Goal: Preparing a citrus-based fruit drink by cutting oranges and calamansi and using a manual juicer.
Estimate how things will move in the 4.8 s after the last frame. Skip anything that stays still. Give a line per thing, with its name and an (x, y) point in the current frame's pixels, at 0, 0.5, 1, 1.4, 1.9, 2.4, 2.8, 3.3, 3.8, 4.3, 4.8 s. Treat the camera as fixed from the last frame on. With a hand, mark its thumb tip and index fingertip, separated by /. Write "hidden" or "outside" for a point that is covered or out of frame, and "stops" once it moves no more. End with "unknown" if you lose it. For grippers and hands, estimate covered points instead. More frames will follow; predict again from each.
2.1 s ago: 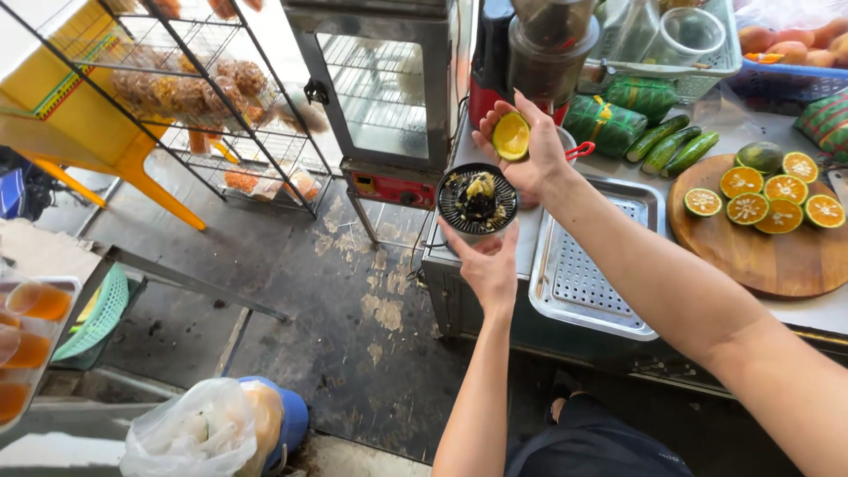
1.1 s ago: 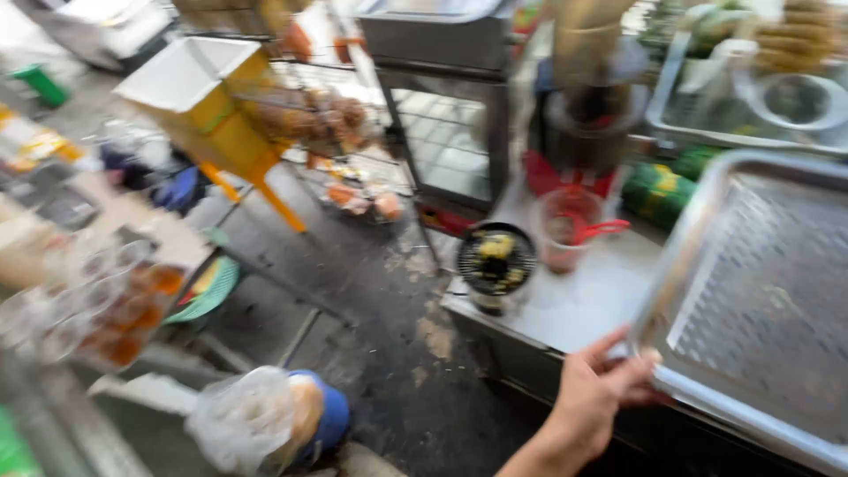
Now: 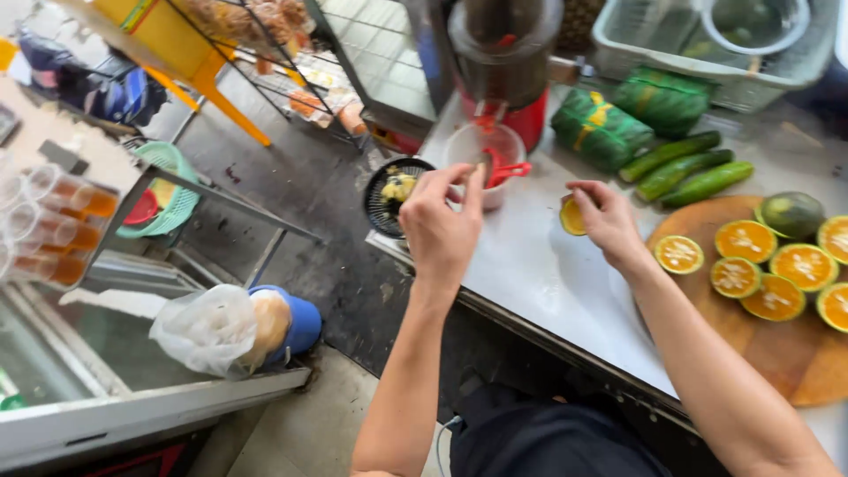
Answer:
squeezed orange half: (574, 215) (575, 192) stops
green-skinned orange half: (678, 254) (678, 254) (678, 254) (678, 254) (542, 230) (407, 195) (420, 199) (412, 192) (397, 192) (414, 194) (407, 192)
clump of orange pulp and seeds: (396, 188) (415, 181) (499, 200) (574, 187) hidden hidden hidden hidden hidden hidden hidden
left hand: (495, 177)/(482, 170) (418, 186)/(411, 175) (500, 208)/(506, 194) (654, 249)/(647, 208) (559, 250)/(531, 205) (423, 233)/(364, 215) (438, 238)/(375, 219) (428, 234)/(364, 212) (427, 233)/(376, 209) (422, 232)/(364, 212) (424, 233)/(367, 211)
right hand: (577, 195)/(571, 186) (578, 214)/(580, 197) (709, 228)/(703, 212) (780, 268)/(774, 249) (561, 189)/(533, 192) (384, 198)/(385, 191) (396, 195)/(402, 194) (388, 186)/(394, 189) (375, 179)/(390, 191) (402, 185)/(405, 184) (394, 184)/(399, 186)

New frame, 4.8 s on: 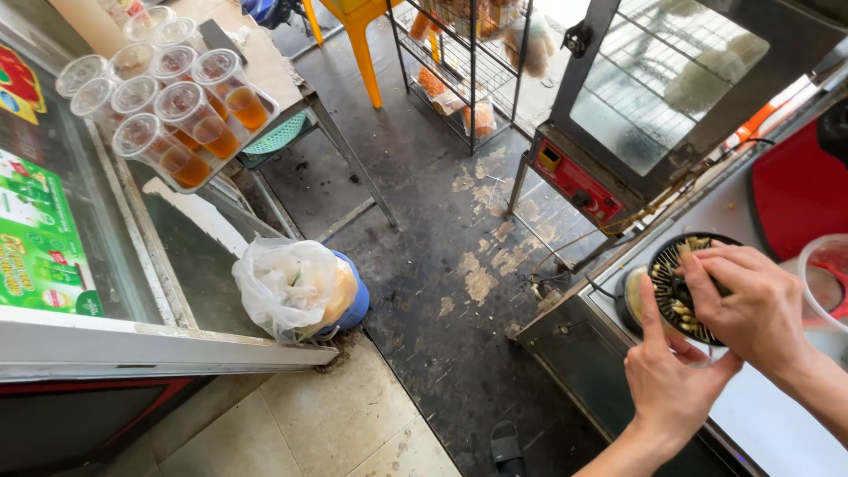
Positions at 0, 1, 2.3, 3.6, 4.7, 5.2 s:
green-skinned orange half: (717, 282) (762, 236) (816, 317) stops
green-skinned orange half: outside outside outside (710, 283) (705, 280) (711, 277)
left hand: (737, 350)/(635, 278) (759, 359)/(650, 278) outside (724, 344)/(625, 273) stops
right hand: (691, 260)/(695, 266) (729, 214)/(722, 234) outside (671, 253)/(677, 264) (667, 250)/(669, 263) (668, 248)/(672, 257)

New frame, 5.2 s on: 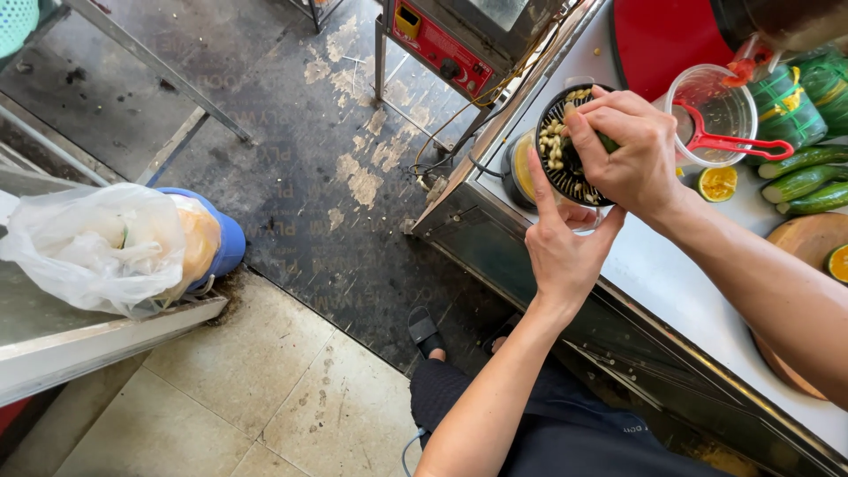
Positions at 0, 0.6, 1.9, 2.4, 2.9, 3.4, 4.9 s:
green-skinned orange half: (606, 140) (578, 139) (638, 230) stops
green-skinned orange half: (839, 264) (839, 264) (839, 264) (847, 261) (811, 240) (616, 126) (604, 141)
left hand: (619, 209)/(522, 155) (629, 208)/(535, 153) (750, 243)/(739, 236) (816, 279)/outside outside (644, 212)/(540, 164) (617, 209)/(526, 167)
right hand: (568, 116)/(572, 125) (577, 114)/(580, 130) outside outside outside/(808, 191) (570, 127)/(582, 122) (568, 111)/(568, 126)

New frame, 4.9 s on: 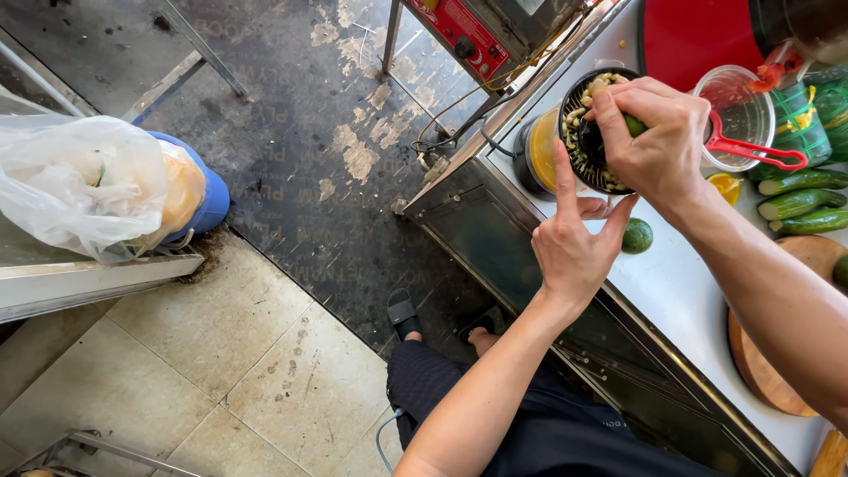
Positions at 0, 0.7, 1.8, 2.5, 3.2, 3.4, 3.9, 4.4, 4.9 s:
green-skinned orange half: (633, 126) (630, 122) outside (731, 179) stops
green-skinned orange half: hidden hidden hidden hidden (845, 319) (757, 229) (635, 127) (619, 125) (632, 126)
left hand: (631, 200)/(546, 146) (631, 201)/(548, 144) (660, 204)/(570, 134) (786, 334)/(776, 301) outside (833, 290)/(835, 231) (672, 213)/(572, 158) (654, 197)/(547, 151) (658, 205)/(565, 153)
right hand: (599, 91)/(596, 107) (600, 90)/(599, 104) outside unknown

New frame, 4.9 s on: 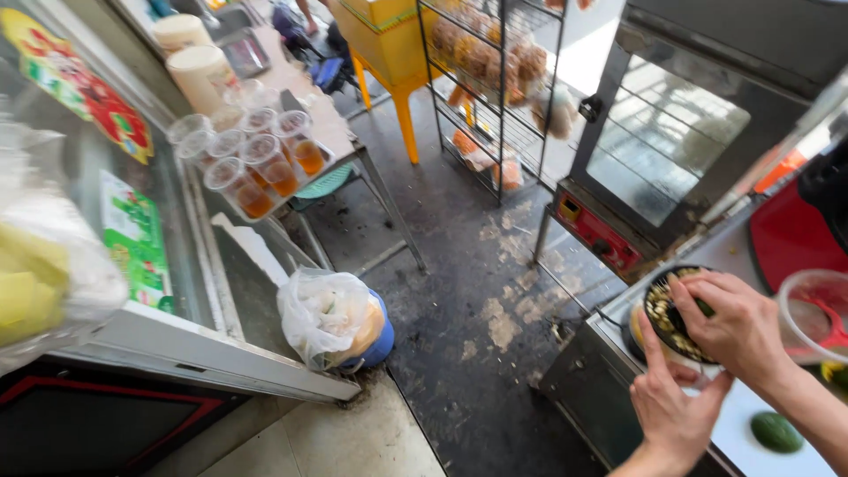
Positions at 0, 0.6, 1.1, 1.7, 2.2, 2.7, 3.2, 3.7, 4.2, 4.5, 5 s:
green-skinned orange half: (775, 432) (775, 432) (775, 432) (775, 432) (775, 432) (766, 429) (831, 391) stops
green-skinned orange half: (702, 305) (694, 305) (691, 305) (683, 303) (790, 258) outside stops
green-skinned orange half: outside outside outside outside outside outside outside outside (824, 346) (702, 293) (707, 299)
left hand: (725, 372)/(627, 315) (727, 370)/(628, 311) (721, 369)/(624, 311) (725, 373)/(625, 311) (746, 380)/(644, 310) (752, 451)/(740, 410) outside outside (766, 403)/(712, 360) (733, 363)/(641, 308) (711, 362)/(628, 305)
right hand: (676, 289)/(681, 295) (676, 282)/(679, 285) (670, 285)/(671, 287) (670, 289)/(675, 293) (827, 226)/(790, 237) (753, 439)/(771, 404) outside outside (839, 306)/(810, 302) (656, 290)/(677, 277) (665, 276)/(672, 281)

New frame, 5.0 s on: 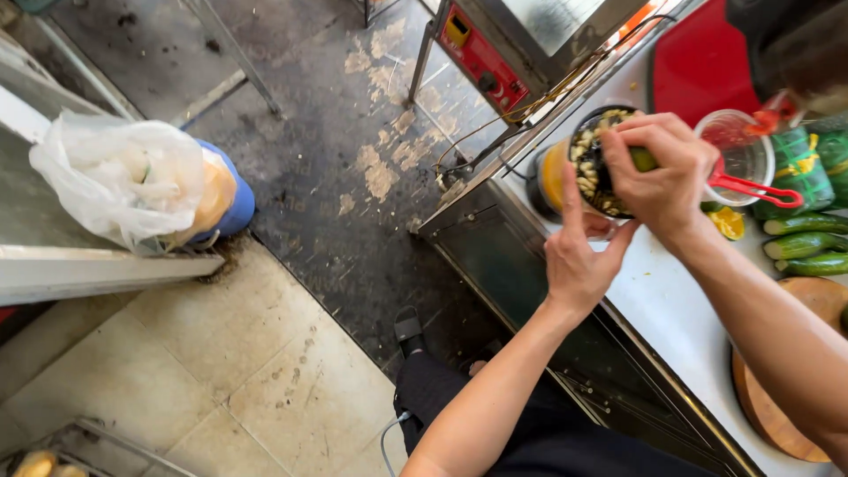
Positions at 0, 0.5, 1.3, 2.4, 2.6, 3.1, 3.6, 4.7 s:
green-skinned orange half: (643, 158) (640, 162) (635, 168) (603, 153) (671, 174) (839, 226) (705, 210) hidden
green-skinned orange half: outside outside outside outside outside outside outside (669, 158)
left hand: (632, 226)/(560, 168) (626, 228)/(557, 168) (629, 231)/(561, 172) (629, 228)/(566, 167) (634, 226)/(572, 168) (654, 248)/(629, 213) (822, 325)/outside (693, 237)/(602, 181)
right hand: (608, 131)/(616, 137) (605, 132)/(610, 146) (604, 138)/(610, 147) (625, 133)/(631, 150) (632, 138)/(644, 150) outside outside (642, 158)/(655, 140)

